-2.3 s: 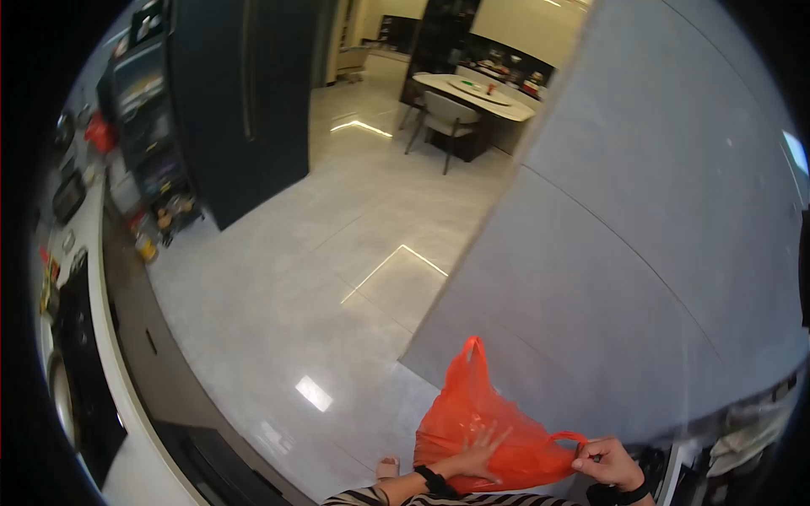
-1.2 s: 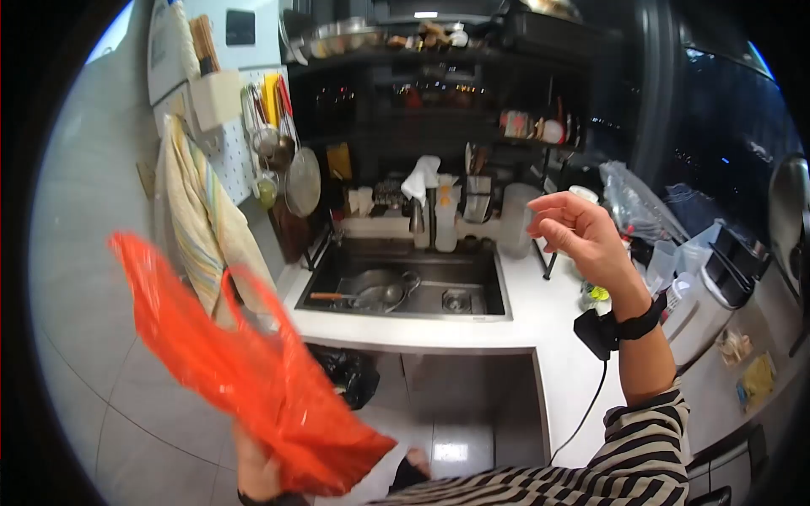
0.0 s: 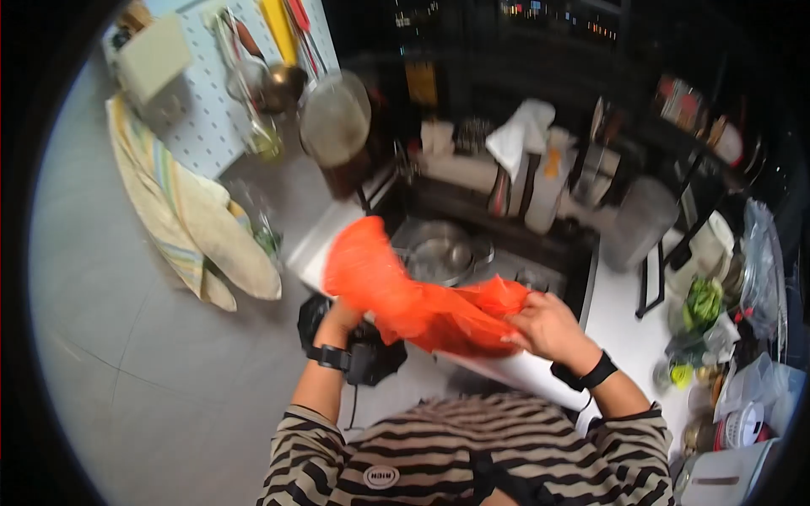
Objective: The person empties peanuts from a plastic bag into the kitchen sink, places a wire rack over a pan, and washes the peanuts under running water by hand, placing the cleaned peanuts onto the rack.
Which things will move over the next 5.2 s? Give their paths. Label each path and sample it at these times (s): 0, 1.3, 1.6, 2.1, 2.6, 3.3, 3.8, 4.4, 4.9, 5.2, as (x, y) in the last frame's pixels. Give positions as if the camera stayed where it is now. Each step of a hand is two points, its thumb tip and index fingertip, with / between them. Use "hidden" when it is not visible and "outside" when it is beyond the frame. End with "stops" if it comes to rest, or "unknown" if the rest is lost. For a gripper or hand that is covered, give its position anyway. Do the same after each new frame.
red plastic bag: (418, 304) (444, 322) (449, 335) (452, 329) (454, 340) (512, 306) (516, 305) (537, 278) (526, 269) (523, 285)
pile of peanuts: hidden hidden (470, 336) (495, 354) (493, 338) hidden hidden hidden hidden hidden
left hand: (376, 291)/(382, 282) (422, 322)/(417, 287) (436, 312)/(428, 291) (422, 341)/(402, 299) (447, 307)/(453, 293) (459, 282)/(467, 291) (476, 342)/(478, 328) (507, 248)/(505, 241) (486, 237)/(472, 235) (493, 257)/(513, 270)
right hand: (515, 338)/(516, 323) (495, 330)/(509, 313) (489, 352)/(484, 341) (524, 355)/(549, 327) (541, 337)/(542, 317) (570, 318)/(553, 316) (538, 356)/(547, 339) (598, 255)/(601, 252) (572, 267)/(574, 255) (530, 287)/(525, 269)

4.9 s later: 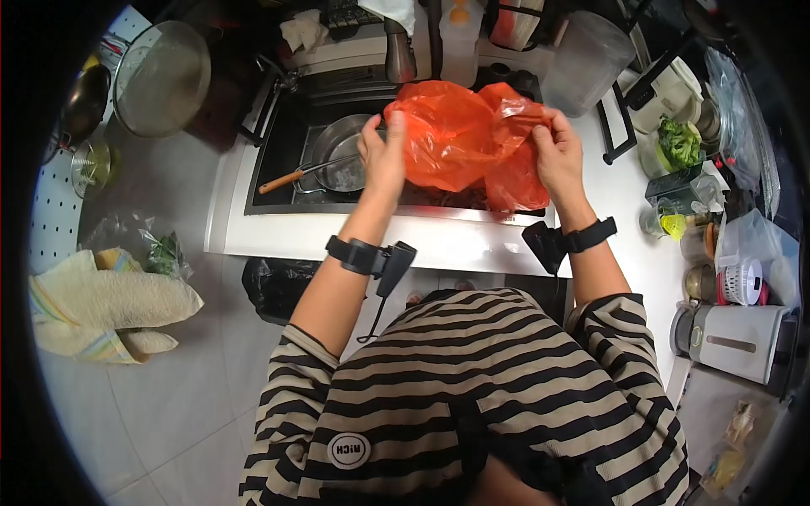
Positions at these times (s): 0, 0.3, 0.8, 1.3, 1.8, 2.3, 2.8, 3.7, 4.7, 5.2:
red plastic bag: (466, 139) (467, 163) (444, 193) (404, 210) (294, 298) (321, 284) (322, 292) (300, 259) stops
left hand: (396, 115)/(379, 119) (415, 137)/(448, 143) (408, 200)/(420, 194) (343, 222)/(388, 208) (270, 309)/(257, 298) (300, 275)/(290, 269) (312, 274)/(309, 269) (345, 196)/(337, 182) (387, 180)/(389, 178) (388, 171)/(383, 159)
right hand: (528, 123)/(526, 106) (478, 161)/(464, 139) (449, 232)/(460, 187) (393, 232)/(388, 201) (349, 296)/(315, 303) (456, 236)/(437, 223) (493, 182)/(483, 172) (401, 103)/(385, 86) (419, 109)/(400, 96) (434, 175)/(446, 152)

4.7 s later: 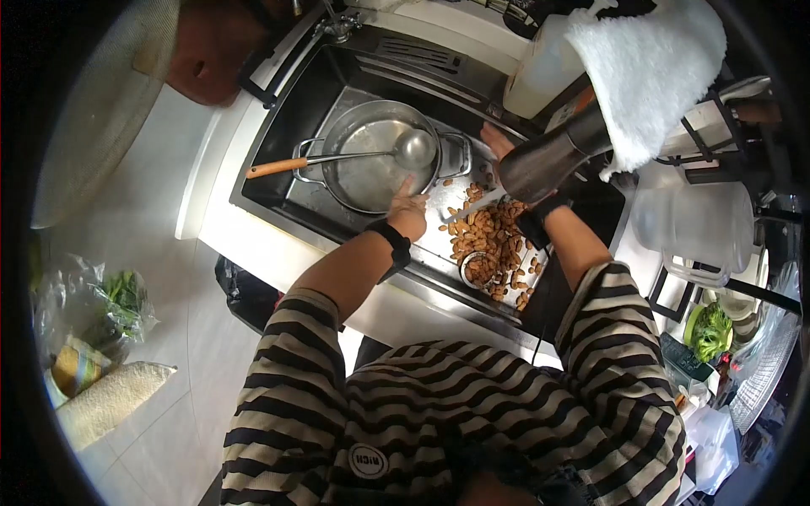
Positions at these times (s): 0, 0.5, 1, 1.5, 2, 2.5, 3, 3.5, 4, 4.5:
handful of peanuts: hidden (492, 218) (445, 212) (484, 203) (471, 188) hidden hidden hidden hidden hidden
left hand: (418, 221)/(420, 212) (426, 244)/(426, 215) (430, 198)/(433, 203) (477, 176)/(492, 179) (466, 165)/(480, 173) (460, 143)/(492, 154) (477, 154)/(499, 157) (474, 174)/(494, 183) (476, 169)/(500, 177) (473, 172)/(491, 174)
right hand: (499, 160)/(484, 133) (473, 228)/(497, 200) (452, 221)/(450, 208) (486, 194)/(495, 188) (462, 188)/(470, 185) (472, 182)/(485, 168) (488, 173)/(490, 162) (476, 188)/(483, 177) (458, 204)/(474, 193) (489, 175)/(494, 157)

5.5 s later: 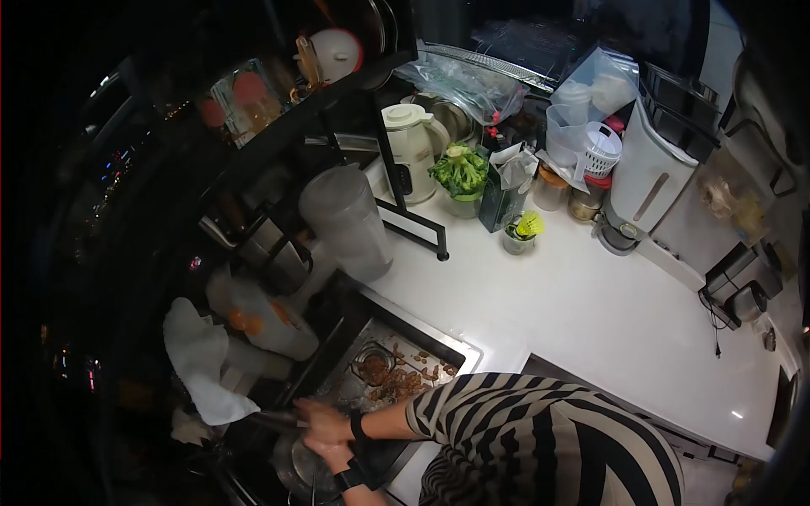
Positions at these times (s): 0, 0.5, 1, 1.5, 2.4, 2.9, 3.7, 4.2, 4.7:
left hand: (309, 418)/(313, 409) (307, 424)/(311, 415) (299, 434)/(304, 416) (311, 428)/(309, 415) (301, 418)/(303, 402) (305, 419)/(308, 405) (305, 418)/(311, 405) (313, 411)/(319, 402) (307, 418)/(313, 411)
right hand: (304, 425)/(294, 405) (303, 432)/(298, 423) (311, 393)/(308, 407) (304, 420)/(303, 415) (301, 420)/(291, 402) (305, 418)/(298, 408) (307, 426)/(307, 418) (308, 404)/(312, 396) (301, 410)/(301, 409)

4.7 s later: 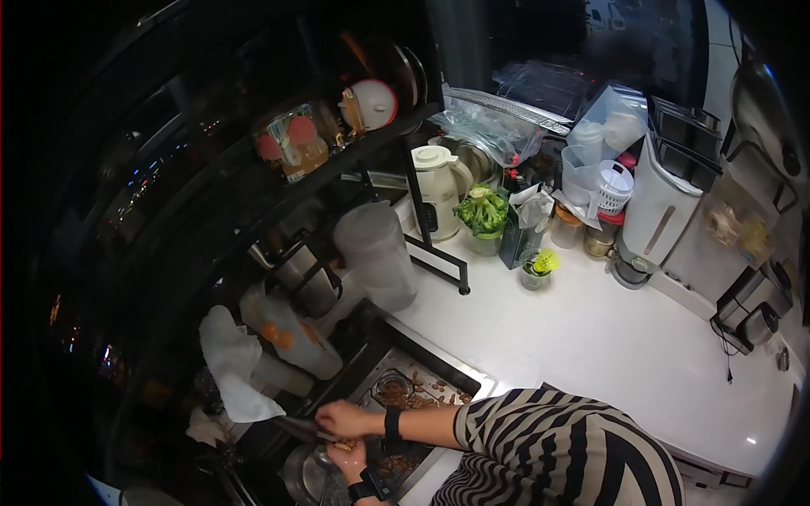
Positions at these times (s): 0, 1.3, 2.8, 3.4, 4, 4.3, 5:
handful of peanuts: (343, 445) (349, 434) (341, 472) (324, 501) hidden hidden (303, 477)
wire rack: (509, 109) (503, 109) (552, 344) (429, 422) (350, 486) (320, 488) (318, 484)
left hand: (325, 432)/(331, 426) (328, 425)/(342, 427) (336, 460)/(343, 464) (322, 492)/(329, 488) outside outside (307, 476)/(307, 479)
right hand: (321, 421)/(321, 420) (562, 113)/(562, 121) (658, 399)/(650, 384) (498, 399)/(490, 400) (415, 481)/(409, 484) (383, 496)/(394, 496) (422, 458)/(433, 450)

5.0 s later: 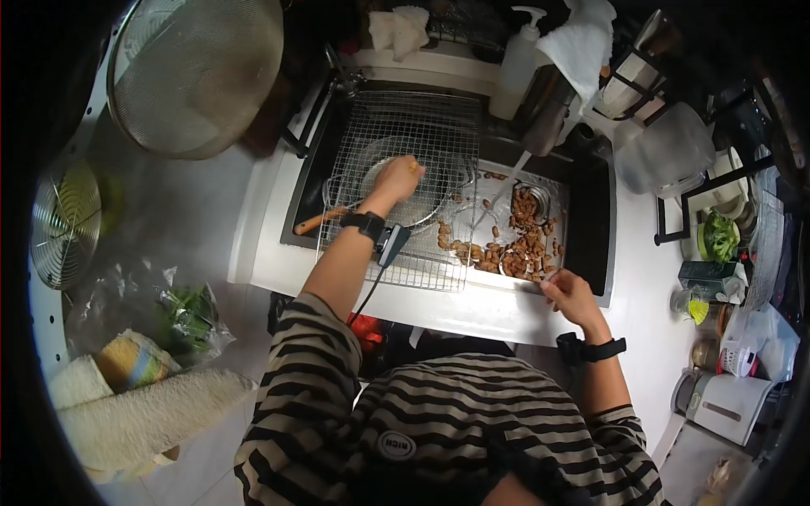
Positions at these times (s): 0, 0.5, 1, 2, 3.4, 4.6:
handful of peanuts: (414, 166) (415, 182) stops
handful of peanuts: hidden hidden (518, 241) (498, 197) (504, 206) (541, 211)
left hand: (423, 170)/(413, 171) (413, 138)/(413, 155) (502, 248)/(501, 248) (489, 184)/(505, 183) (504, 190)/(501, 187) (532, 189)/(550, 189)
right hand: (543, 284)/(551, 290) (572, 217)/(575, 223) (506, 255)/(513, 231) (505, 216)/(501, 196) (499, 263)/(492, 256) (541, 211)/(545, 206)

